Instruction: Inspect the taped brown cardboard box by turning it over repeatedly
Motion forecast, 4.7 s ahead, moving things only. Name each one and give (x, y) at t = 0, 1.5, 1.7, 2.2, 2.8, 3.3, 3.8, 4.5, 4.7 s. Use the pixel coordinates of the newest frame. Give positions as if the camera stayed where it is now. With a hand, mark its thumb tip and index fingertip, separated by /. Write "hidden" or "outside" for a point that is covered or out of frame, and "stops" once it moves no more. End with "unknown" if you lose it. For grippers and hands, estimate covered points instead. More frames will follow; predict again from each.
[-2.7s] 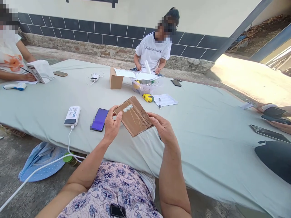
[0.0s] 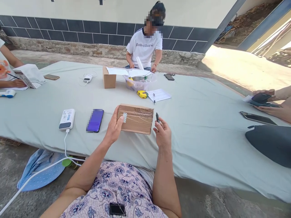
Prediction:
taped brown cardboard box: (135, 119) (131, 117) (133, 117) (134, 115) (134, 112) (133, 112) stops
black marker pen: (158, 119) (153, 120) (150, 123) (150, 125) (150, 122) stops
smartphone with purple screen: (95, 121) (95, 121) (95, 121) (95, 121) (95, 121) (95, 121) (97, 118) (107, 120) (108, 120)
left hand: (121, 116)/(119, 106) (119, 115)/(117, 107) (120, 114)/(117, 106) (118, 112)/(116, 106) (119, 114)/(118, 108) (119, 119)/(120, 115) (98, 116)/(95, 113) (101, 119)/(101, 122) (103, 119)/(102, 120)
right hand: (156, 122)/(157, 118) (155, 124)/(149, 118) (154, 126)/(148, 122) (151, 124)/(157, 114) (136, 127)/(147, 117) (137, 129)/(142, 119) (141, 129)/(147, 121) (144, 129)/(149, 122) (145, 129)/(150, 122)

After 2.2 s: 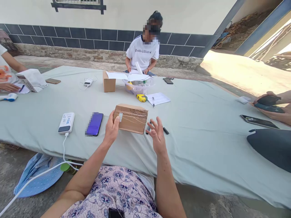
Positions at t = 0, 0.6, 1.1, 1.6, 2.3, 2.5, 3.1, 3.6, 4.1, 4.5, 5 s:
smartphone with purple screen: (95, 124) (95, 124) (95, 124) (97, 122) (106, 124) (108, 123) (105, 114) (131, 129) (129, 129) (110, 120) (98, 123)
left hand: (117, 115)/(115, 110) (118, 118)/(118, 111) (118, 122)/(120, 118) (97, 120)/(94, 116) (100, 123)/(101, 125) (102, 123)/(101, 124) (99, 117)/(96, 117) (123, 131)/(120, 129) (120, 130)/(118, 129) (102, 122)/(100, 122) (93, 121)/(92, 122)
right hand: (150, 128)/(155, 118) (135, 130)/(146, 120) (136, 133)/(141, 122) (140, 133)/(146, 125) (143, 132)/(148, 125) (144, 132)/(149, 126) (147, 134)/(146, 130) (130, 146)/(131, 138) (128, 149)/(129, 138) (131, 146)/(131, 138) (141, 136)/(142, 132)

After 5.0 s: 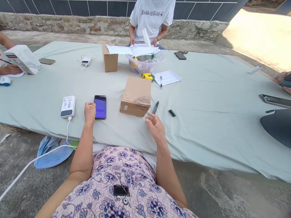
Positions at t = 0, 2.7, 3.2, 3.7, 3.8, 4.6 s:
taped brown cardboard box: (136, 96) (136, 96) (136, 96) (136, 96) (136, 96) (141, 101)
right hand: (146, 119)/(147, 114) (152, 118)/(151, 117) (153, 119)/(152, 117) (152, 119)/(151, 116) (152, 119)/(151, 115) (149, 120)/(155, 109)

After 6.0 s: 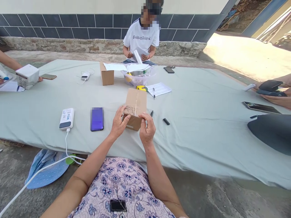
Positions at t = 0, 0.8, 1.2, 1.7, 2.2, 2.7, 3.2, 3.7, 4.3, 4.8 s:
taped brown cardboard box: (135, 109) (135, 108) (133, 109) (134, 111) (133, 110) (133, 110) (136, 114) (140, 121) (135, 120) (135, 119)
left hand: (129, 115)/(125, 106) (134, 116)/(125, 108) (131, 116)/(124, 108) (129, 122)/(119, 109) (134, 124)/(121, 110) (134, 126)/(122, 111) (127, 128)/(120, 111) (129, 129)/(122, 111) (129, 123)/(116, 110) (125, 120)/(116, 111)
right hand: (144, 120)/(140, 116) (142, 119)/(138, 116) (143, 118)/(142, 113) (137, 122)/(137, 118) (134, 123)/(133, 119) (142, 122)/(143, 119) (146, 119)/(158, 112) (147, 121)/(164, 111) (138, 122)/(157, 110) (156, 120)/(159, 114)

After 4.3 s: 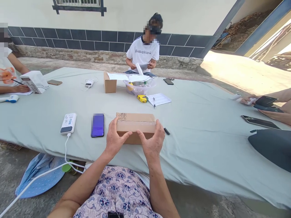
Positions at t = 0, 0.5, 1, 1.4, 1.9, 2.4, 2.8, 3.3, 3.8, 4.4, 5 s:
taped brown cardboard box: (136, 127) (135, 127) (129, 122) (132, 120) (140, 122) (138, 123) (138, 129) (132, 126) (134, 125) (124, 127) (132, 125)
left hand: (130, 131)/(117, 117) (126, 127)/(117, 118) (117, 123)/(109, 117) (114, 122)/(111, 118) (121, 129)/(122, 127) (125, 133)/(121, 122) (122, 129)/(122, 130) (116, 125)/(119, 131) (115, 125)/(118, 127) (124, 128)/(119, 115) (121, 125)/(113, 119)
right hand: (138, 130)/(157, 119) (156, 129)/(159, 123) (152, 128)/(148, 126) (159, 129)/(156, 126) (159, 131)/(157, 126) (152, 132)/(151, 125) (154, 134)/(157, 125) (147, 132)/(147, 121) (149, 132)/(149, 121) (140, 137)/(134, 128) (147, 132)/(150, 125)

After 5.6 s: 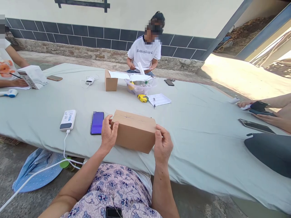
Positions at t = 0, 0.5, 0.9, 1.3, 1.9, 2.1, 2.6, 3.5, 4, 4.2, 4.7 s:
taped brown cardboard box: (134, 131) (137, 131) (135, 131) (135, 131) (136, 127) (135, 125) (134, 124) (133, 122) (133, 121) stops
left hand: (116, 121)/(113, 117) (127, 124)/(117, 116) (133, 130)/(119, 120) (130, 127)/(119, 118) (124, 119)/(118, 110) (122, 119)/(114, 107) (120, 117)/(115, 110) (117, 120)/(114, 114) (121, 125)/(113, 114) (121, 125)/(113, 114) (125, 127)/(114, 117)
right hand: (158, 130)/(156, 126) (149, 130)/(155, 126) (140, 130)/(152, 129) (146, 131)/(151, 127) (154, 130)/(153, 123) (153, 130)/(151, 124) (150, 133)/(149, 124) (142, 138)/(150, 123) (143, 135)/(147, 127) (143, 133)/(152, 124) (132, 130)/(145, 124)

